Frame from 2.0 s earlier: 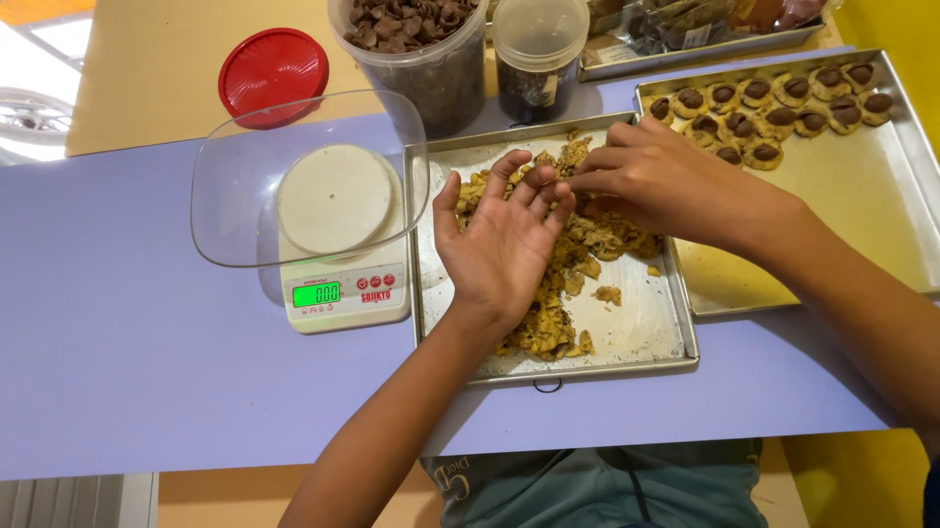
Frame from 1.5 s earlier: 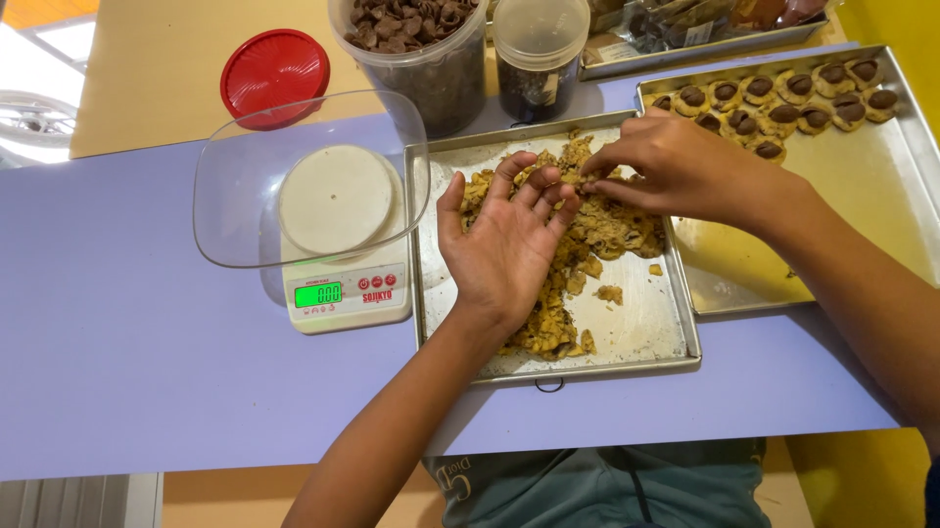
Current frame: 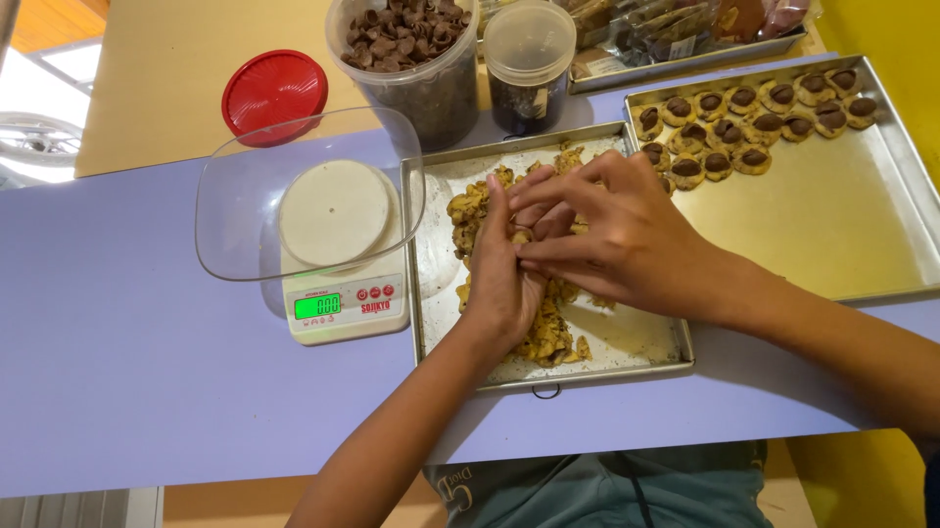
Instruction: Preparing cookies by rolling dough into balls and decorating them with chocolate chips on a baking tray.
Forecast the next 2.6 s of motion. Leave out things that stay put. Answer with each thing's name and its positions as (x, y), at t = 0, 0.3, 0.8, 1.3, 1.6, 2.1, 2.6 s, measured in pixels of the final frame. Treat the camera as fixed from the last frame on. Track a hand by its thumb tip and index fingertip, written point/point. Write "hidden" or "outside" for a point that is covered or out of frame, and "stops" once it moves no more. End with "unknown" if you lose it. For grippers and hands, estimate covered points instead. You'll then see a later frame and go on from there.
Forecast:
small cookie dough ball: (521, 236) (513, 239) (501, 244) (502, 245) (502, 243) (502, 241) (516, 242)
left hand: (492, 178)/(546, 171) (478, 179)/(531, 170) (443, 182)/(521, 163) (448, 184)/(517, 169) (449, 183)/(515, 171) (454, 185)/(510, 178) (477, 186)/(531, 172)
right hand: (529, 277)/(517, 257) (582, 132)/(580, 118) (566, 200)/(562, 180) (575, 191)/(568, 192) (587, 174)/(570, 190) (569, 182)/(560, 174) (538, 220)/(540, 203)

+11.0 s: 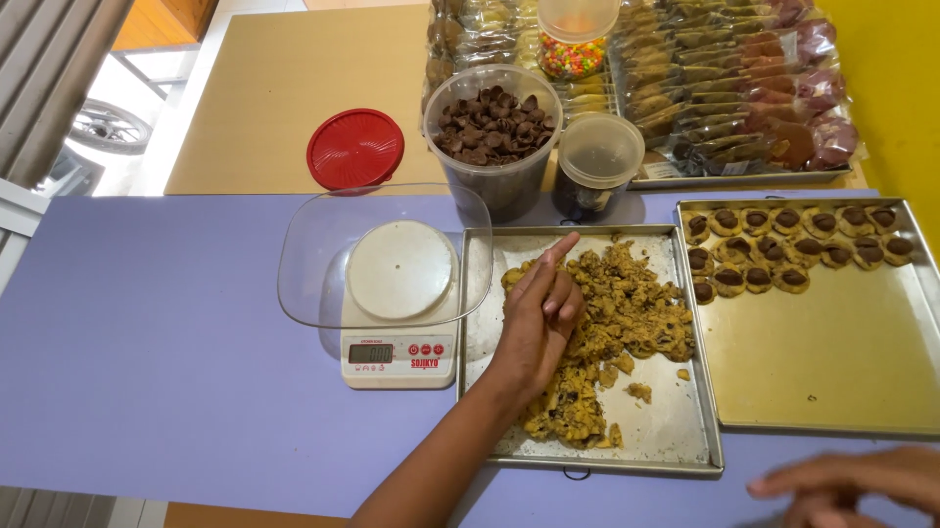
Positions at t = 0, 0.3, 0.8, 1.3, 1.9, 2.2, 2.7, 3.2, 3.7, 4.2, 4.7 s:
small cookie dough ball: hidden (550, 296) hidden hidden (572, 330) (567, 330) (579, 335) (456, 266) (401, 267) (403, 277) (403, 277)
left hand: (547, 256)/(570, 238) (555, 265)/(579, 235) (505, 265)/(609, 245) (521, 264)/(605, 249) (557, 280)/(602, 264) (556, 288)/(611, 253) (552, 287)/(610, 253) (541, 284)/(578, 279) (537, 280)/(577, 262) (538, 280)/(587, 269) (543, 284)/(575, 277)
right hand: (803, 482)/(740, 450) (683, 378)/(644, 298) (539, 437)/(484, 309) (542, 348)/(535, 250) (623, 354)/(581, 218) (573, 348)/(560, 315) (589, 345)/(571, 320) (459, 280)/(445, 256) (407, 274)/(398, 262) (399, 270)/(386, 240) (403, 285)/(395, 251)

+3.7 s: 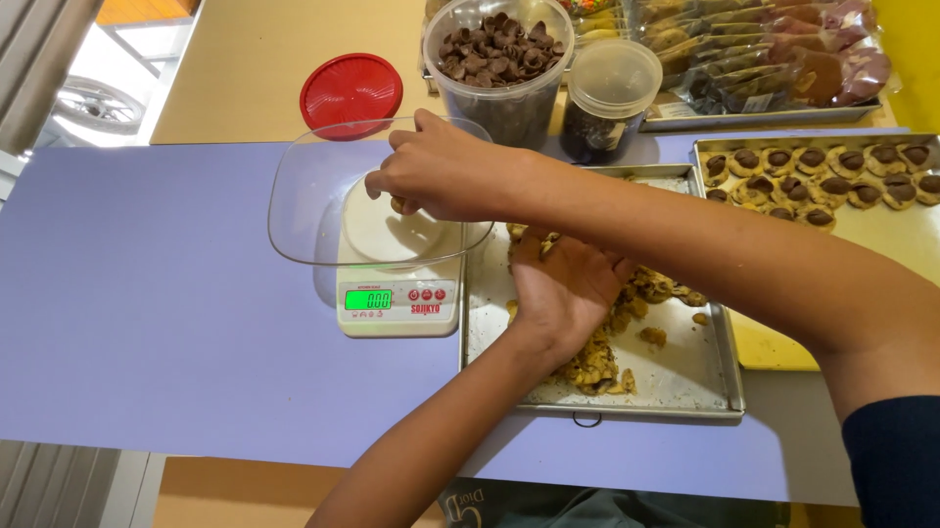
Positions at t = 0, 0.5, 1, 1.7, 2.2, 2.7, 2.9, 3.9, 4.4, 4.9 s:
small cookie dough ball: (401, 204) (403, 210) (403, 210) (402, 208) (405, 214) (576, 234) (587, 257) hidden hidden hidden
left hand: (548, 218)/(590, 196) (548, 217)/(601, 202) (554, 219)/(589, 210) (551, 216)/(582, 202) (546, 209)/(580, 198) (544, 216)/(569, 221) (541, 210)/(590, 214) (541, 204)/(631, 175) (545, 196)/(648, 186) (528, 192)/(619, 174)
right hand: (407, 213)/(398, 198) (399, 203)/(385, 169) (403, 219)/(395, 184) (420, 220)/(402, 198) (420, 217)/(403, 205) (581, 248)/(588, 228) (594, 285)/(591, 242) (554, 357)/(520, 213) (649, 261)/(598, 155) (537, 301)/(523, 183)

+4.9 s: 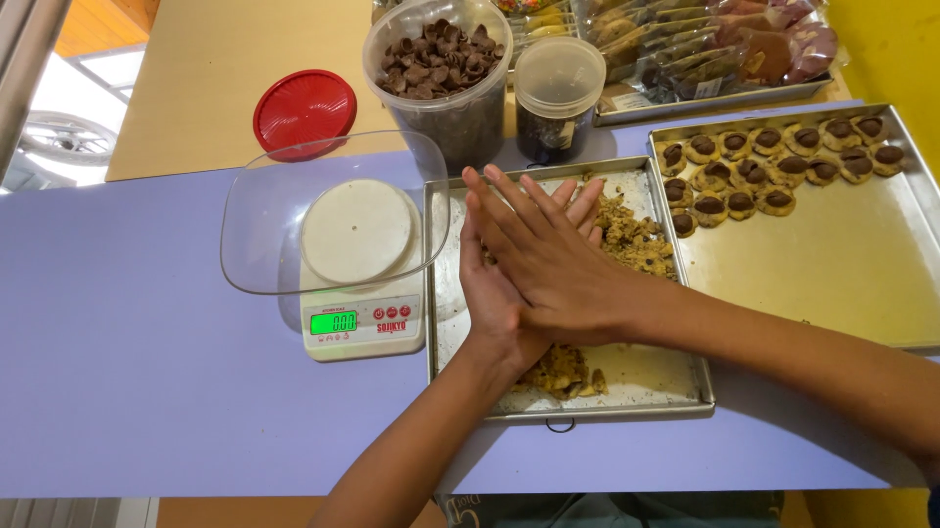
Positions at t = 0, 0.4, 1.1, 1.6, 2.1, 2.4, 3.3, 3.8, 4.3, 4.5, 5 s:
left hand: (477, 205)/(570, 177) (476, 203)/(568, 179) (469, 200)/(558, 189) (480, 205)/(568, 192) (481, 205)/(567, 202) (478, 204)/(564, 196) (472, 207)/(556, 195) (471, 205)/(563, 188) (475, 211)/(581, 185) stops
right hand: (496, 315)/(471, 196) (531, 279)/(490, 176) (538, 285)/(498, 197) (565, 251)/(524, 217) (571, 256)/(539, 205) (567, 269)/(523, 211) (546, 290)/(509, 230) (537, 298)/(501, 232) (518, 355)/(497, 228) (517, 360)/(494, 232) (527, 338)/(506, 205)

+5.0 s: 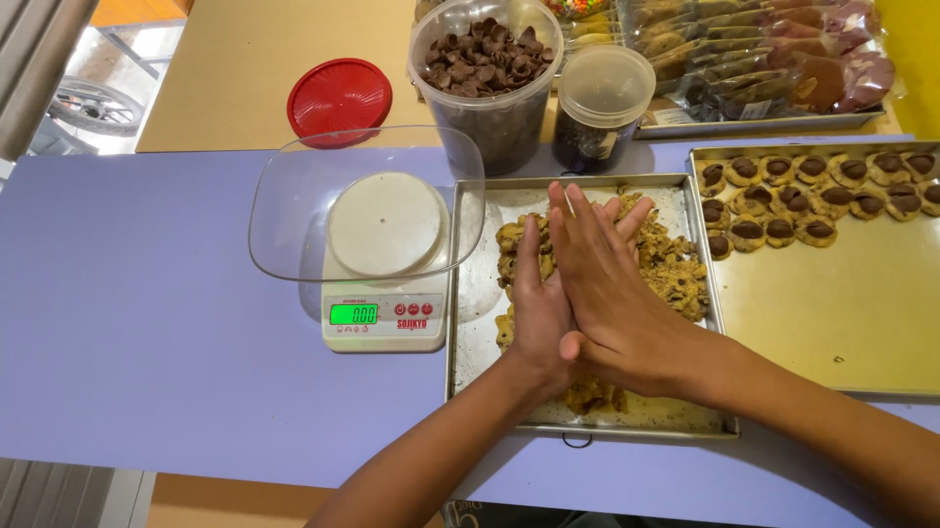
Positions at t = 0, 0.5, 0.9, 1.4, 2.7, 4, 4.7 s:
small cookie dough ball: hidden (572, 290) (574, 292) (832, 201) (854, 235) hidden hidden
left hand: (532, 219)/(618, 196) (513, 210)/(608, 196) (498, 210)/(583, 186) (501, 211)/(589, 179) (509, 213)/(600, 182) (524, 223)/(605, 224) (525, 224)/(605, 224)
right hand: (561, 348)/(549, 211) (579, 289)/(548, 216) (575, 294)/(576, 276) (840, 192)/(841, 186) (848, 246)/(865, 220) (487, 72)/(476, 81) (502, 80)/(492, 75)

